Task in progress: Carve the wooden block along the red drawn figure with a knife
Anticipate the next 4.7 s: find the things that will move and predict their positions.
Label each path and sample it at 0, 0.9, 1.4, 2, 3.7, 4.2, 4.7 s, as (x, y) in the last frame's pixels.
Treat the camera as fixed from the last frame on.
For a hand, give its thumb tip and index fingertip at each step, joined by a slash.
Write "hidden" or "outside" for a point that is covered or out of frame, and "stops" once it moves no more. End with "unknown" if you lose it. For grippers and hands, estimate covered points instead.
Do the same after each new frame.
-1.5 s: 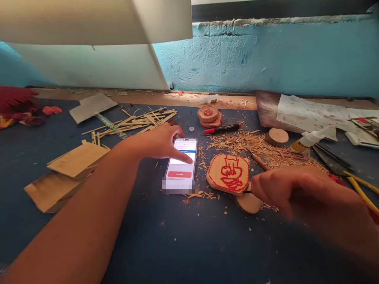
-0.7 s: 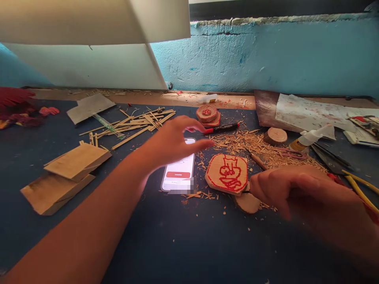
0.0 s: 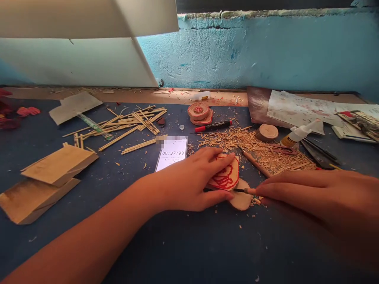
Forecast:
wood-handled carving knife: (250, 191) (240, 195) (240, 194) (241, 194) hidden hidden (254, 187)
left hand: (234, 199)/(233, 157) (228, 198)/(239, 159) (228, 194)/(242, 162) (226, 194)/(241, 159) (229, 198)/(235, 177) (228, 198)/(240, 173) (223, 194)/(241, 159)
right hand: (283, 203)/(251, 200) (262, 226)/(258, 220) unknown

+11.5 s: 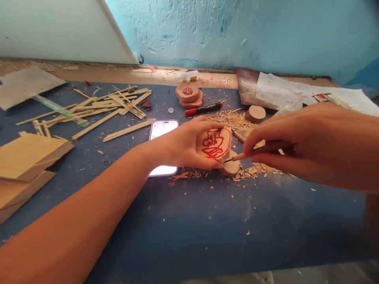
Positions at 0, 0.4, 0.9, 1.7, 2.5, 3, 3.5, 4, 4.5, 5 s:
wooden block with red drawn figure: (214, 144) (211, 144) (213, 147) (213, 148) (213, 146) (214, 147) (213, 147) (214, 148) (214, 147) (207, 138)
wood-handled carving knife: hidden (251, 132) (239, 146) hidden (288, 126) (278, 125) (278, 126) (261, 128) (273, 132) hidden
left hand: (217, 168)/(227, 128) (213, 165)/(225, 130) (216, 167)/(223, 141) (218, 170)/(221, 145) (212, 165)/(226, 144) (216, 168)/(228, 144) (216, 169)/(223, 147) (216, 168)/(225, 147) (218, 169)/(225, 147) (214, 157)/(219, 126)

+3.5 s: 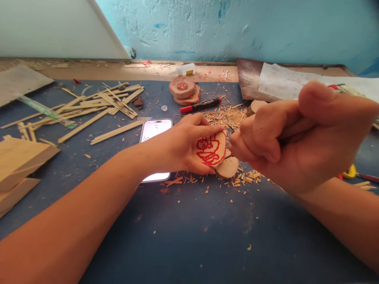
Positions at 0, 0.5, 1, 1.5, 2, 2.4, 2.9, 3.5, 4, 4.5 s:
wooden block with red drawn figure: (210, 148) (212, 150) (211, 149) (204, 139) (189, 112) (191, 114) (191, 115) (187, 111) (187, 111) (192, 119)
wood-handled carving knife: (290, 129) (265, 130) (281, 137) hidden hidden hidden hidden hidden hidden hidden
plain thin wooden disc: (227, 166) (227, 166) (227, 166) (227, 166) (220, 179) (233, 145) (234, 151) (204, 182) (210, 160) (216, 150)
left hand: (213, 173)/(221, 148) (214, 173)/(223, 148) (216, 174)/(224, 149) (211, 160)/(217, 124) (207, 135)/(192, 88) (206, 135)/(193, 88) (205, 137)/(196, 92) (207, 132)/(188, 88) (207, 133)/(191, 90) (206, 138)/(195, 98)

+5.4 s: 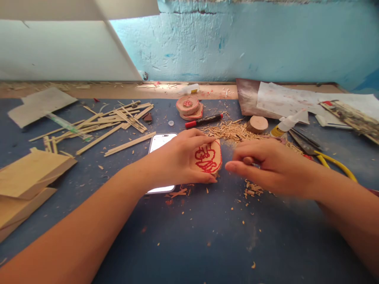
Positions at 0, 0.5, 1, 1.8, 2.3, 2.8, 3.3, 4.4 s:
wood-handled carving knife: (249, 161) (279, 152) (273, 147) (270, 165) (266, 172) (225, 174) (218, 175) (219, 173)
left hand: (216, 182)/(219, 143) (208, 171)/(211, 139) (209, 185)/(225, 158) (216, 186)/(217, 155) (217, 184)/(218, 146) (219, 183)/(217, 146) (219, 183)/(217, 148) (216, 184)/(213, 139)
right hand: (226, 168)/(254, 177) (286, 116)/(293, 163) (241, 79)/(274, 174) (248, 102)/(280, 182) (238, 111)/(281, 191) (241, 121)/(278, 181) (235, 116)/(272, 174) (237, 121)/(266, 164)

